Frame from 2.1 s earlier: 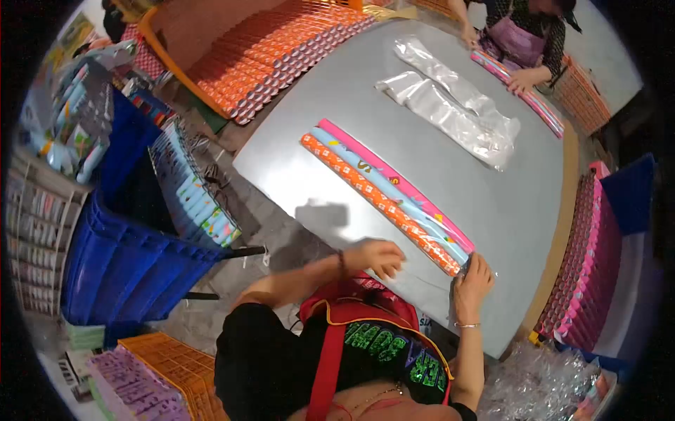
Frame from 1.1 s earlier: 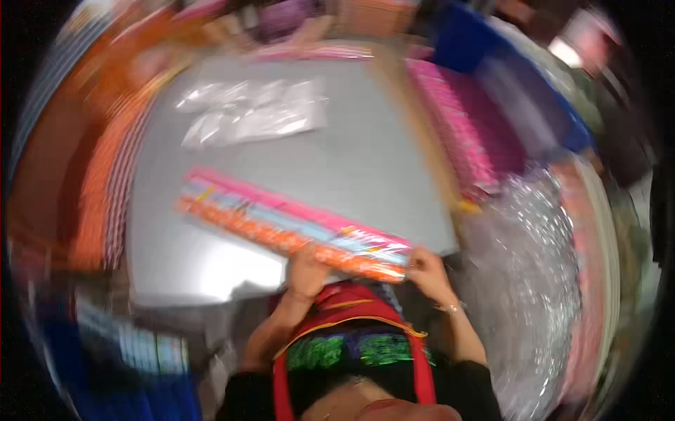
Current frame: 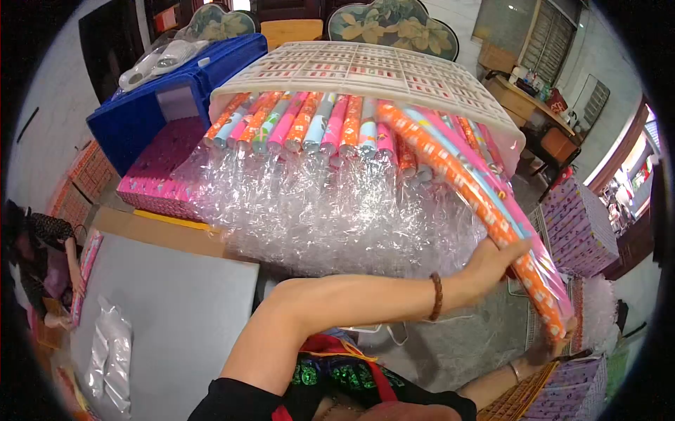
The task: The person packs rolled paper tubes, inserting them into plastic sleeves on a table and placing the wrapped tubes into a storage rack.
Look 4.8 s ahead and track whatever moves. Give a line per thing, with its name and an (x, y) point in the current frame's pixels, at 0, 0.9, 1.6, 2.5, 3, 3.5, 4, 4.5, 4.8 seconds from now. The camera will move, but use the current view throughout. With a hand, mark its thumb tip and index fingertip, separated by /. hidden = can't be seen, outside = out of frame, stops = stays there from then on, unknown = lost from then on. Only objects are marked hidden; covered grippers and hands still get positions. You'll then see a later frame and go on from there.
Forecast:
wrapped pack of orange, blue and pink tubes: (494, 202) (415, 124) (413, 121) (415, 137) hidden hidden hidden hidden hidden
clear plastic sleeve: hidden hidden hidden hidden hidden hidden hidden (106, 364) (128, 367)
left hand: (523, 238)/(521, 242) (396, 186)/(433, 152) (410, 158)/(426, 141) (383, 298)/(400, 288) (309, 321)/(310, 308) (178, 341)/(176, 332) (125, 346)/(121, 349) (107, 363)/(107, 363) (132, 358)/(133, 358)
right hand: (562, 334)/(569, 316) (423, 196)/(429, 196) (459, 147)/(453, 136) (392, 101)/(394, 90) (450, 149)/(414, 130) (382, 163)/(379, 121) (127, 337)/(116, 336) (110, 332)/(97, 320) (133, 340)/(128, 319)

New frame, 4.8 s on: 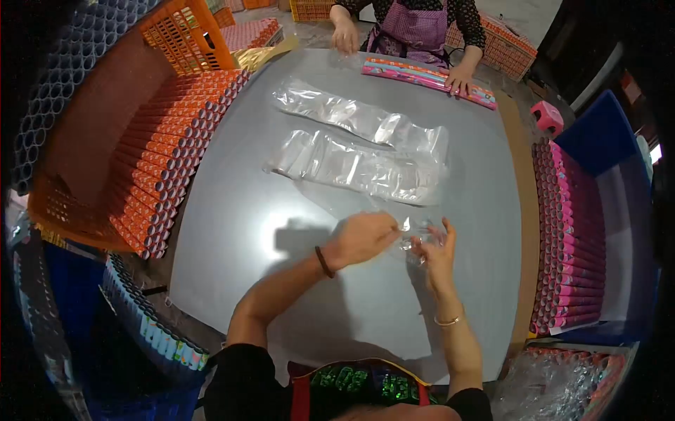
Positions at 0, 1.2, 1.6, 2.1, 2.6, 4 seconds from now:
clear plastic sleeve: (364, 208) (362, 235) (299, 246) (295, 250) (305, 249) (340, 227)
left hand: (387, 228)/(386, 226) (279, 169)/(282, 162) (352, 272)/(340, 263) (353, 286)/(352, 283) (367, 295)/(373, 281) (319, 217)/(304, 194)
right hand: (421, 240)/(442, 217) (441, 276)/(439, 274) (380, 285)/(385, 291) (384, 296)/(387, 292) (401, 283)/(405, 274) (432, 275)/(430, 270)

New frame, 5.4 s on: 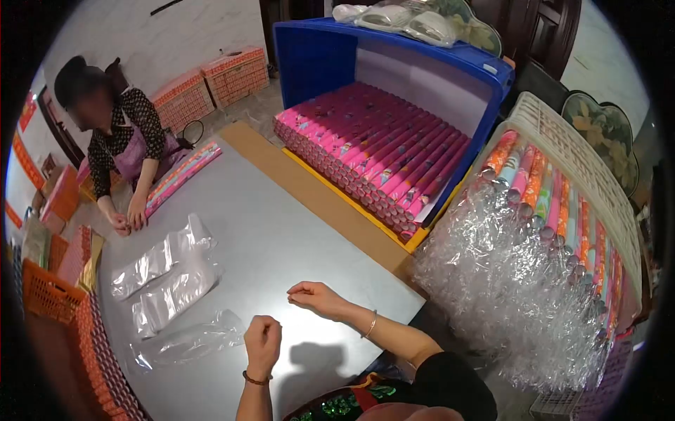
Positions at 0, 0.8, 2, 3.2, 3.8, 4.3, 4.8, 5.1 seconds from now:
pink patterned paper tube: hidden hidden (430, 185) (236, 376) (227, 386) (225, 383) (227, 386) (230, 382)
left hand: (276, 324)/(277, 325) (392, 248)/(393, 232) (400, 231)/(389, 225) (270, 368)/(279, 351) (233, 388)/(228, 380) (229, 386)/(221, 377) (231, 388)/(222, 382) (235, 387)/(225, 382)
right hand: (292, 296)/(288, 294) (341, 268)/(337, 265) (387, 256)/(375, 252) (327, 373)/(311, 361) (274, 362)/(254, 358) (270, 359)/(249, 356) (267, 364)/(250, 361) (264, 369)/(250, 363)

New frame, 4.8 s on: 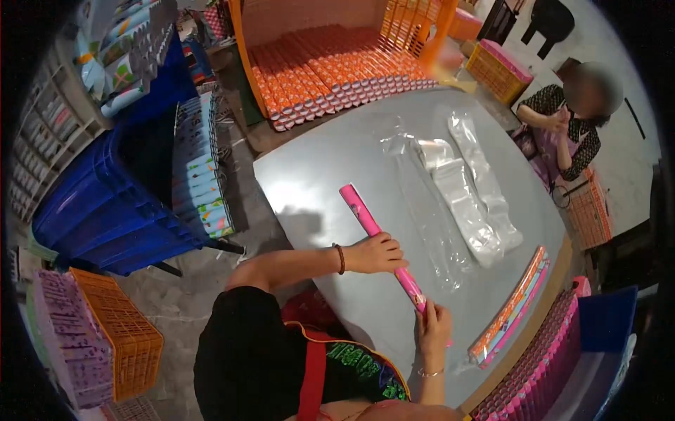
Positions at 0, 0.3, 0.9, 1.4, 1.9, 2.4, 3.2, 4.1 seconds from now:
pink patterned paper tube: (394, 263) (404, 271) (407, 277) (409, 279) (408, 278) (405, 270) stops
left hand: (394, 269)/(403, 262) (393, 272)/(402, 264) (395, 274)/(405, 265) (391, 271)/(404, 263) (394, 273)/(406, 263) (385, 238)/(398, 222) (362, 175)/(366, 169) (395, 278)/(416, 271)

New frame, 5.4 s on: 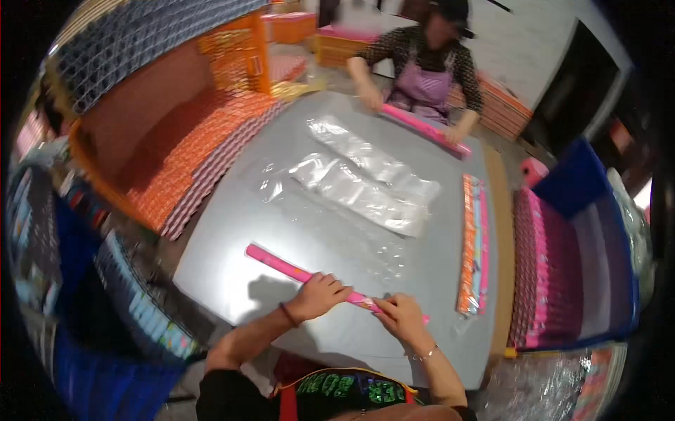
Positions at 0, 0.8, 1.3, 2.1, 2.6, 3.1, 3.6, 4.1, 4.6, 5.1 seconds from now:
pink patterned paper tube: (335, 292) (343, 292) (343, 291) (337, 280) (323, 273) (324, 274) (322, 272) (322, 269) (325, 278) (331, 278)
left hand: (339, 298)/(348, 289) (342, 297)/(352, 287) (341, 296)/(350, 286) (337, 288)/(345, 279) (333, 282)/(339, 275) (303, 259)/(308, 247) (223, 228)/(224, 222) (207, 285)/(206, 278) (164, 325)/(158, 318) (185, 330)/(177, 316)
right hand: (376, 312)/(376, 299) (376, 313)/(373, 298) (377, 311)/(373, 298) (372, 305)/(370, 292) (366, 301)/(364, 288) stops

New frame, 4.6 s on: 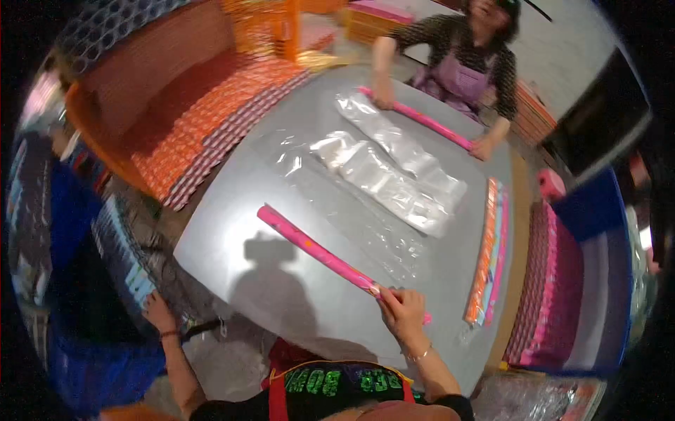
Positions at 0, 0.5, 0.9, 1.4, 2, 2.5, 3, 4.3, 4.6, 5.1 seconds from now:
light blue patterned paper tube: hidden (143, 254) (140, 269) (271, 299) (330, 290) (335, 283) (337, 278) (335, 281) (331, 280) (330, 278)
left hand: (160, 299)/(154, 291) (182, 306)/(175, 290) (190, 303)/(181, 289) (360, 339)/(370, 330) (396, 350)/(400, 345) (405, 340)/(410, 337) (407, 330)/(417, 327) (333, 299)/(360, 275) (332, 288)/(348, 269) (302, 224)/(312, 203)
right hand: (383, 301)/(383, 290) (383, 298)/(383, 287) (384, 298)/(384, 288) (383, 299)/(383, 286) (384, 299)/(383, 285) (392, 300)/(383, 286) (389, 303)/(382, 286) (388, 318)/(379, 293) (381, 319)/(377, 294) (365, 313)/(372, 293)

